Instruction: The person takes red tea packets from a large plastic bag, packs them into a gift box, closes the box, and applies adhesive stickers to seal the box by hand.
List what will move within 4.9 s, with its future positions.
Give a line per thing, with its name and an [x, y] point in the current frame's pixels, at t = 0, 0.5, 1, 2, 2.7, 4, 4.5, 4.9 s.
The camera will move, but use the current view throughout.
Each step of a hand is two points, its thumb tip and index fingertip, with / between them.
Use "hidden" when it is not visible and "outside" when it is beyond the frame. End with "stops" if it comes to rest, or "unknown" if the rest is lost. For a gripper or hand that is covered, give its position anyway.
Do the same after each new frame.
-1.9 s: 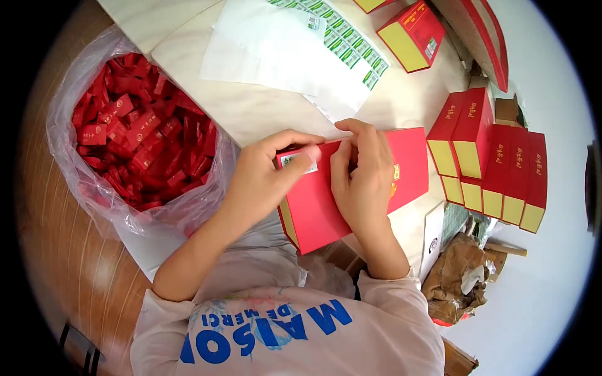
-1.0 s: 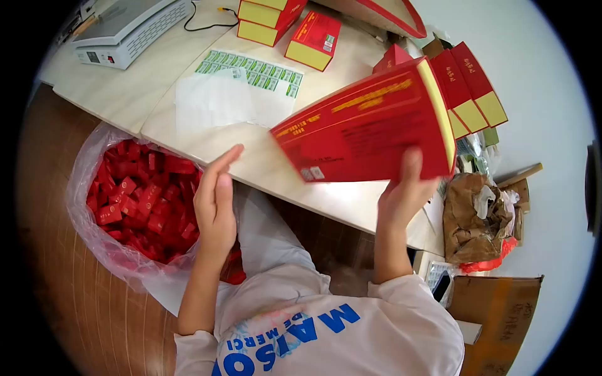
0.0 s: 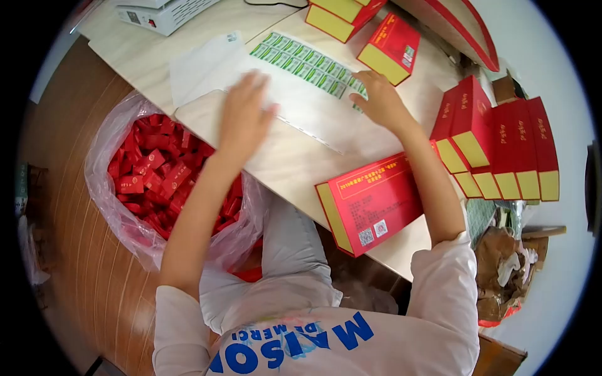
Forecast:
red gift box with yellow ends: [374, 202] [374, 202] [374, 202] [374, 202] [374, 202] [374, 202] [374, 202] [383, 192]
green and white sticker: [361, 103] [361, 103] [362, 101] [363, 95] [364, 91] [356, 160] [395, 216] [399, 218]
left hand: [273, 107]/[265, 78] [356, 112]/[347, 84] [356, 112]/[345, 83] [351, 96]/[343, 69] unknown
right hand: [357, 93]/[355, 78] [367, 99]/[364, 86] [366, 101]/[368, 93] [362, 100]/[365, 85] [364, 98]/[369, 84] [364, 177]/[366, 163] [400, 213]/[405, 202] [401, 214]/[401, 209]

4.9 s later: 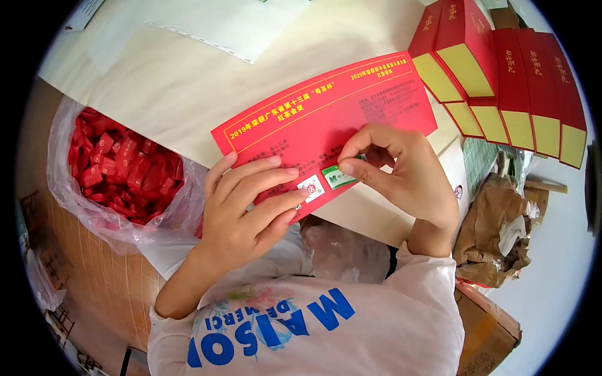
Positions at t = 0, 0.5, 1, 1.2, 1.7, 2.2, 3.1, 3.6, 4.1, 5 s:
red gift box with yellow ends: [322, 132] [323, 131] [324, 130] [323, 131] [325, 136] [344, 140] outside stops
red gift box with yellow ends: [467, 45] [467, 45] [467, 45] [467, 45] [467, 45] [467, 45] [467, 45] [459, 40] [439, 51] [242, 123]
green and white sticker: [340, 175] [337, 182] [336, 179] [341, 174] outside stops
left hand: [286, 209]/[298, 200] [288, 209]/[295, 198] [300, 217]/[320, 184] [305, 227]/[324, 181] [371, 258]/[396, 224] [271, 161]/[272, 123] [265, 156]/[266, 128] [269, 152]/[273, 126] [280, 145]/[271, 103] [117, 134]/[130, 109]
right hand: [345, 167]/[346, 159] [343, 170]/[345, 160] [344, 170]/[345, 160] [375, 127]/[377, 122] [415, 80]/[413, 86] [367, 198]/[368, 164] outside outside outside/[462, 6] [355, 94]/[354, 74]

